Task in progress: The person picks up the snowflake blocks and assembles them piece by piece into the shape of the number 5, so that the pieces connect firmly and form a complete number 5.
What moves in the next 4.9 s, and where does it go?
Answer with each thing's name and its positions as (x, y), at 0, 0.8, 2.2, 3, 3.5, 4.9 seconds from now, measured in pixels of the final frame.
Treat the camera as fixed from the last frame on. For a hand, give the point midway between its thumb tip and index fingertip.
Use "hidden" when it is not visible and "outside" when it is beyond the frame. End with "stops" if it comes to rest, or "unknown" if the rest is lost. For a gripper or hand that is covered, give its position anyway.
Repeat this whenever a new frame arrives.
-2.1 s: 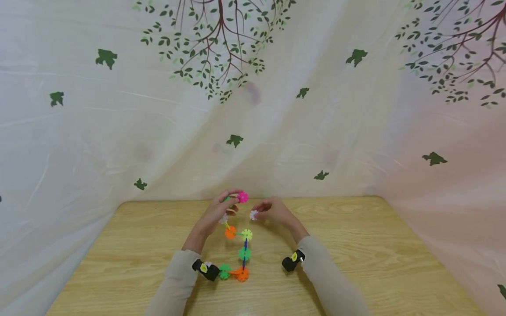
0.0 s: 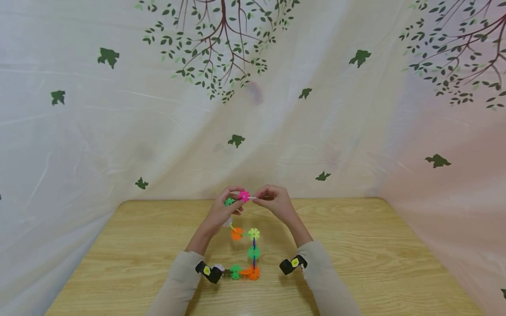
right hand: (254, 198) (252, 201) (264, 198) (269, 203) (267, 203) (268, 210)

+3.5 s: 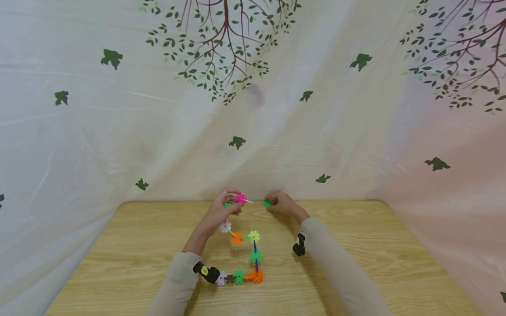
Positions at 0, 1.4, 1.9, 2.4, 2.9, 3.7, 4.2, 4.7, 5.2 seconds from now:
green snowflake block: (267, 204) (268, 212) (261, 203) (258, 201) (256, 200) stops
right hand: (267, 205) (268, 211) (262, 202) (259, 200) (257, 199) stops

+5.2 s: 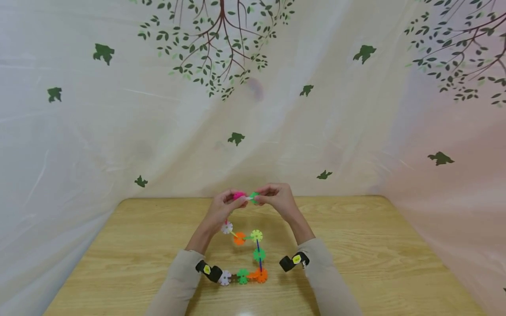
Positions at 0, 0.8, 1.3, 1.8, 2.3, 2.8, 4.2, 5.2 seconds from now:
multicolored snowflake block chain: (240, 238) (239, 236) (239, 236) (242, 233) (246, 230) (249, 231) stops
white snowflake block: (247, 198) (247, 195) (247, 195) (252, 192) (258, 191) (262, 194) (280, 220) (284, 232)
green snowflake block: (254, 197) (254, 196) (255, 196) (259, 192) (266, 192) (269, 194) (285, 223) (287, 238)
left hand: (246, 197) (243, 193) (233, 194) (223, 214) (227, 247) (231, 261) (217, 243) (219, 231)
right hand: (256, 195) (256, 192) (256, 193) (260, 190) (267, 190) (271, 191) (286, 225) (290, 241)

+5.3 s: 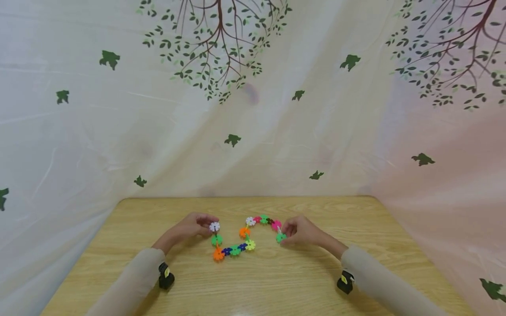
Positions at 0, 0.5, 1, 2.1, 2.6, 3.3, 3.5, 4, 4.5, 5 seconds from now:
white snowflake block: (279, 231) (280, 235) (281, 236) (280, 237) (282, 246) (275, 261) (270, 265) (256, 268) (248, 268) (245, 267)
green snowflake block: (281, 237) (281, 242) (282, 243) (281, 244) (279, 254) (269, 266) (262, 269) (247, 271) (240, 268) (236, 267)
left hand: (216, 227) (219, 223) (208, 226) (216, 245) (219, 233) (226, 229) (224, 226) (226, 218) (231, 214) (232, 211)
right hand: (284, 239) (285, 244) (284, 221) (269, 221) (277, 227) (282, 242) (280, 246) (274, 255) (270, 259) (267, 259)

